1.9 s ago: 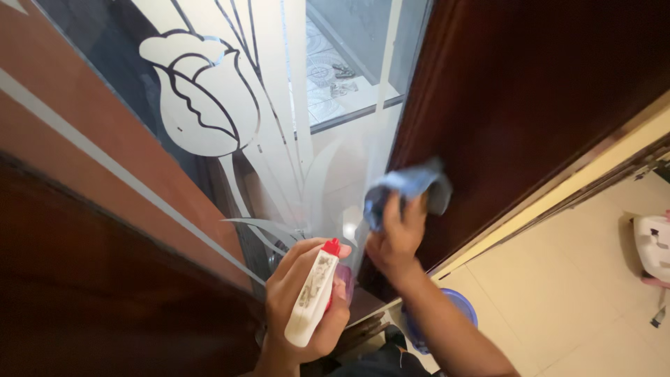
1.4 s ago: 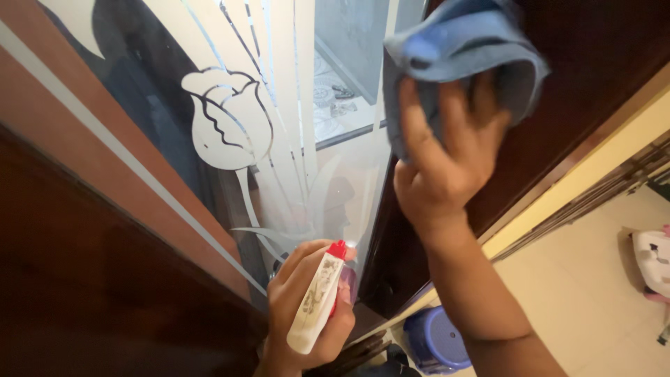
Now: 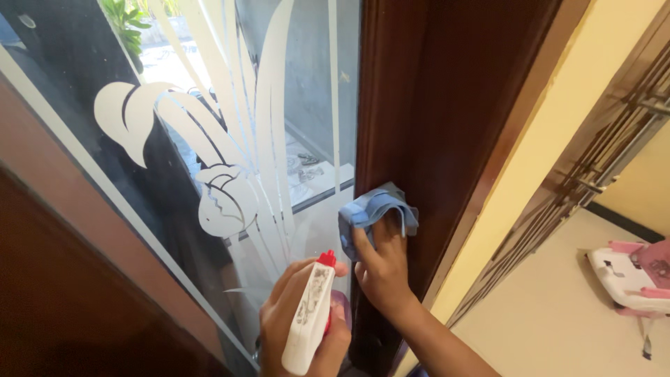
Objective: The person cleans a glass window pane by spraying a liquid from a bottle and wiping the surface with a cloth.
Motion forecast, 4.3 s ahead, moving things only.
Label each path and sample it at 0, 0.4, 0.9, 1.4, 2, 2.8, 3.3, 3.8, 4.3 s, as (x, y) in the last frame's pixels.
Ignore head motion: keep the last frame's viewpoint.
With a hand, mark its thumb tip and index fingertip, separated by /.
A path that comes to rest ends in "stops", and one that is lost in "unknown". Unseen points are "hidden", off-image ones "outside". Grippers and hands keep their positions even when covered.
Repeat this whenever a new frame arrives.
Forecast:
spray bottle with pink liquid: (319, 312) (317, 304) (367, 299) (403, 264) (401, 256) (403, 253) (448, 204) (498, 56) hidden
blue cleaning cloth: (377, 215) (454, 36) (439, 55) outside outside outside outside outside outside
left hand: (331, 305)/(335, 267) (334, 292)/(331, 248) (385, 289)/(379, 237) (421, 242)/(417, 190) (421, 235)/(420, 164) (426, 230)/(428, 166) (474, 173)/(491, 67) unknown
right hand: (367, 248)/(354, 219) (424, 109)/(424, 50) (421, 120)/(407, 59) outside outside outside outside unknown

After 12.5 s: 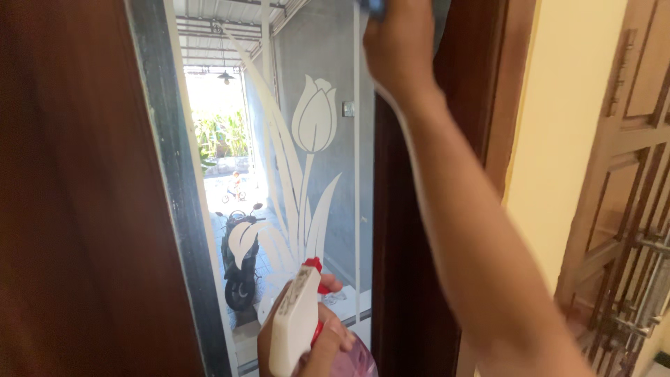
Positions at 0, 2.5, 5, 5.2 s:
spray bottle with pink liquid: (319, 335) (326, 240) (327, 224) (327, 224)
blue cleaning cloth: (403, 10) (396, 60) hidden (388, 64)
left hand: (328, 325)/(321, 277) (333, 207)/(321, 153) (329, 193)/(330, 135) (330, 192)/(332, 134)
right hand: (385, 28)/outside (393, 93)/(378, 40) unknown

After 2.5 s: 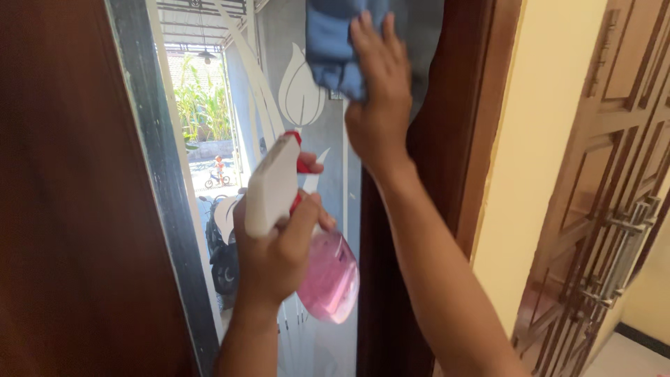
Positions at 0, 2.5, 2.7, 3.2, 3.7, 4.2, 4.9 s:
spray bottle with pink liquid: (304, 232) (304, 217) (303, 216) (303, 223) (302, 232) (295, 361) outside
blue cleaning cloth: (372, 47) hidden (365, 52) (375, 171) (376, 152) (366, 254) (367, 219)
left hand: (310, 199)/(296, 144) (305, 185)/(305, 125) (306, 184)/(307, 124) (309, 194)/(310, 135) (303, 201)/(301, 149) (304, 340)/(307, 297) outside/(315, 351)

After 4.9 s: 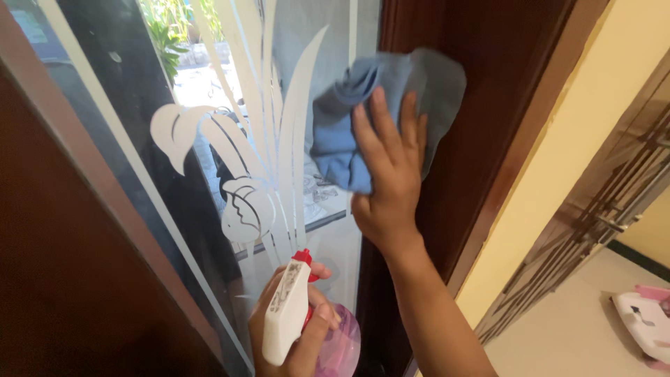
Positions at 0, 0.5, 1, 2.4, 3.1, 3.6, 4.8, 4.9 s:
spray bottle with pink liquid: (310, 323) (319, 308) (330, 202) (326, 95) (320, 63) (318, 39) (314, 50) (317, 52)
blue cleaning cloth: (385, 117) (379, 110) (392, 100) outside outside outside outside outside
left hand: (322, 310)/(319, 273) (332, 293)/(327, 250) (334, 146)/(316, 55) outside outside outside outside outside
right hand: (373, 173)/(355, 113) (368, 150)/(354, 80) (355, 134)/(371, 66) outside outside outside outside outside

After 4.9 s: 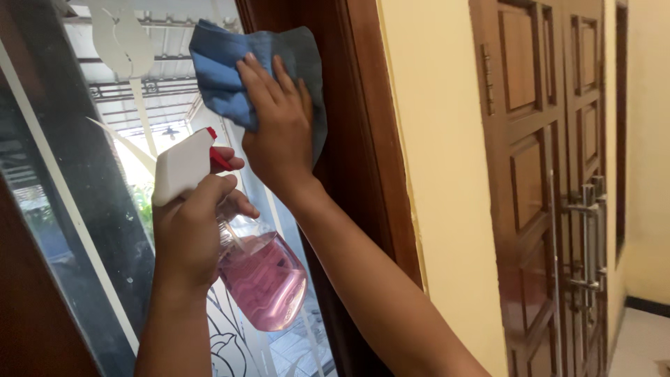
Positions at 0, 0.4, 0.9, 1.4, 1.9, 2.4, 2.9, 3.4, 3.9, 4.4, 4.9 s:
spray bottle with pink liquid: (232, 235) (252, 246) (253, 263) outside outside outside outside outside outside outside outside
blue cleaning cloth: (260, 84) (247, 46) (166, 97) (52, 129) outside outside outside outside outside outside outside
left hand: (225, 180)/(226, 152) (244, 189)/(234, 152) (243, 200)/(232, 175) outside/(39, 339) outside outside outside outside outside outside outside
right hand: (261, 121)/(242, 63) (240, 71)/(221, 11) (148, 128)/(124, 85) (16, 151)/outside outside outside outside outside outside outside outside

